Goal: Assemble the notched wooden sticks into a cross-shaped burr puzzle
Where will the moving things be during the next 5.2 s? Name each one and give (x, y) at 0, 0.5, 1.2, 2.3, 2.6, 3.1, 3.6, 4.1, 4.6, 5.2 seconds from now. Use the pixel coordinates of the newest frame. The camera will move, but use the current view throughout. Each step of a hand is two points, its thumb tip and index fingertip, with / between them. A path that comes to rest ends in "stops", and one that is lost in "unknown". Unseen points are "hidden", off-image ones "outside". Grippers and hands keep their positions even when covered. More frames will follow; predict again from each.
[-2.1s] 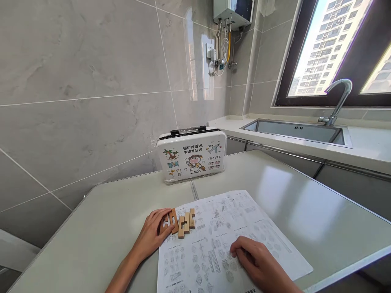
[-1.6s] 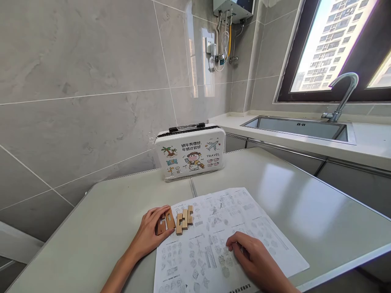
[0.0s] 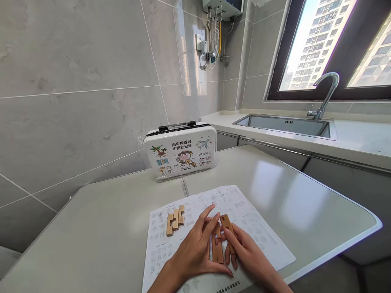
dark wooden slat with closed slot: (227, 225) (232, 227) (232, 229) (233, 227) (231, 233) (230, 230) (231, 228) (228, 231) (224, 234) (222, 235)
dark wooden slat with C-notch: (217, 243) (217, 256) stops
dark notched wooden slat: (195, 250) (209, 247) (204, 239) (219, 236) (221, 241) (222, 237) (222, 237) (221, 239) (221, 242) (223, 237)
left hand: (232, 285)/(219, 214) (229, 278)/(222, 221) (205, 246)/(198, 245) (214, 237)/(209, 254) (219, 242)/(211, 256) (218, 239)/(213, 254) (218, 240)/(216, 254) (218, 241)/(217, 255) (221, 242)/(227, 251) (221, 243)/(225, 248)
right hand: (223, 228)/(219, 237) (229, 229)/(226, 241) (227, 230)/(226, 243) (231, 232)/(226, 235) (225, 246)/(221, 221) (226, 247)/(225, 215) (228, 245)/(227, 215) (226, 246)/(222, 218) (227, 243)/(218, 219) (228, 242)/(216, 221)

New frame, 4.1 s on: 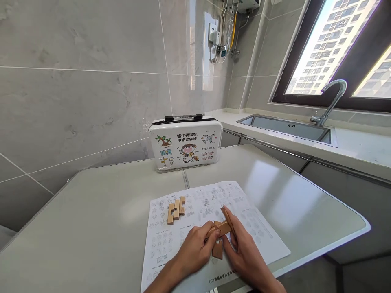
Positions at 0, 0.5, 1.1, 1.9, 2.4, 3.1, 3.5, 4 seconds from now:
dark wooden slat with closed slot: (229, 221) (225, 224) (223, 225) (205, 207) (197, 201) (207, 208) (215, 219) (221, 224)
dark wooden slat with C-notch: (218, 247) (218, 247) (218, 247) (218, 247) (216, 237) (226, 224) (223, 222) (220, 228)
dark notched wooden slat: (222, 229) (222, 231) (224, 226) (205, 206) (197, 201) (206, 209) (211, 219) (217, 226)
left hand: (219, 230)/(217, 243) (222, 231)/(227, 240) (222, 231)/(225, 236) (203, 211)/(207, 217) (195, 206)/(199, 208) (204, 213)/(207, 212) (208, 220)/(215, 222) (212, 227)/(220, 228)
right hand: (225, 235)/(223, 209) (227, 232)/(219, 210) (228, 231)/(218, 211) (218, 236)/(217, 215) (214, 245)/(217, 217) (221, 228)/(234, 210) (221, 234)/(232, 204) (221, 243)/(218, 208)

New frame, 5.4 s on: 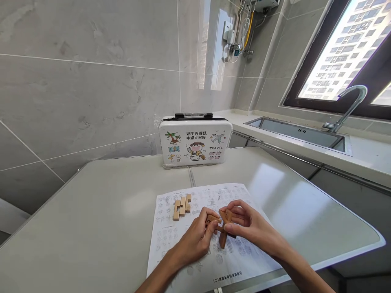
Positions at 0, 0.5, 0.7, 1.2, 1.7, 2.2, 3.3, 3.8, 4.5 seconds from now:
dark wooden slat with closed slot: (227, 230) (224, 227) (224, 229) (223, 231) (216, 230) (225, 226) (240, 182) stops
dark wooden slat with C-notch: (224, 231) (219, 229) (218, 230) (217, 232) (213, 228) (218, 222) (236, 179) (240, 185) (240, 185)
dark notched wooden slat: (214, 221) (213, 218) (213, 219) (212, 216) (209, 217) (213, 215) (240, 182) stops
light notched wooden stick: (177, 210) (177, 210) (177, 210) (177, 210) (177, 210) (177, 210) (177, 210) (171, 206) (181, 199)
light notched wooden stick: (188, 203) (188, 203) (188, 203) (188, 203) (188, 203) (188, 203) (188, 203) (188, 203) (196, 188)
left hand: (218, 220)/(219, 221) (235, 258)/(216, 204) (235, 255)/(218, 211) (211, 216)/(210, 210) (202, 210)/(210, 206) (227, 245)/(215, 201) (186, 217)/(183, 192) (177, 218)/(174, 197) (185, 206)/(179, 188)
right hand: (226, 225)/(229, 212) (226, 213)/(224, 203) (225, 215)/(222, 207) (225, 214)/(222, 211) (215, 219)/(215, 213) (221, 213)/(222, 207) (236, 181)/(245, 177) (200, 199)/(199, 196) (198, 190)/(193, 190)

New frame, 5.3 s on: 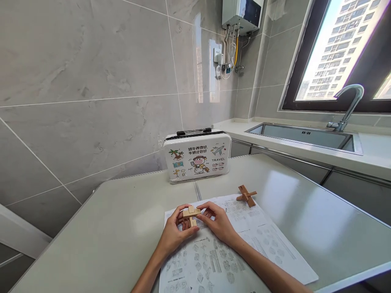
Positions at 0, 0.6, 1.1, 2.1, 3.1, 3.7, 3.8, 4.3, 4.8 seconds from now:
light notched wooden stick: (192, 219) (176, 208) (182, 213) (181, 214) (183, 214) (180, 212) (181, 213) (184, 218) (186, 220)
light notched wooden stick: (186, 225) (187, 220) (195, 213) (190, 212) (190, 212) (187, 206) (189, 206) (191, 216) (191, 215)
light notched wooden stick: (192, 212) (176, 205) (183, 208) (183, 210) (184, 210) (180, 206) (182, 206) (187, 210) (189, 213)
left hand: (199, 226)/(191, 207) (186, 212)/(176, 199) (191, 217)/(183, 202) (191, 214)/(191, 206) (193, 215)/(193, 208) (190, 214)/(181, 200) (192, 215)/(181, 200) (198, 223)/(188, 203) (201, 227)/(192, 206)
right hand: (197, 214)/(197, 211) (188, 232)/(188, 213) (198, 220)/(195, 203) (195, 218)/(188, 203) (196, 218)/(189, 204) (193, 217)/(192, 197) (199, 205)/(193, 196) (200, 212)/(192, 207) (200, 215)/(193, 212)

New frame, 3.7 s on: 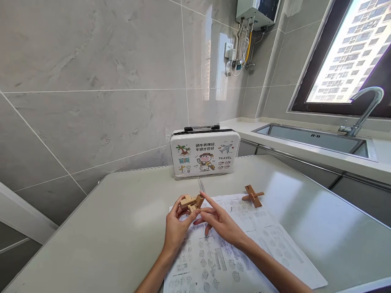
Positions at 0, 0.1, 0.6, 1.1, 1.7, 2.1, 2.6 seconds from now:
light notched wooden stick: (191, 207) (193, 208) (198, 213) (200, 214) (204, 215) (224, 199) (239, 197)
light notched wooden stick: (200, 201) (200, 201) (204, 211) (203, 210) (206, 215) (224, 199) (240, 196)
light notched wooden stick: (188, 201) (189, 201) (196, 206) (197, 209) (200, 215) (221, 198) (238, 195)
left hand: (197, 210)/(187, 195) (198, 211)/(188, 195) (205, 219)/(195, 199) (208, 223)/(200, 202) (210, 227)/(203, 204) (205, 220)/(201, 201) (203, 219)/(204, 216)
right hand: (201, 213)/(199, 193) (208, 201)/(200, 192) (209, 208)/(200, 202) (208, 211)/(200, 207) (210, 209)/(206, 218) (229, 197)/(231, 205) (239, 198)/(243, 201)

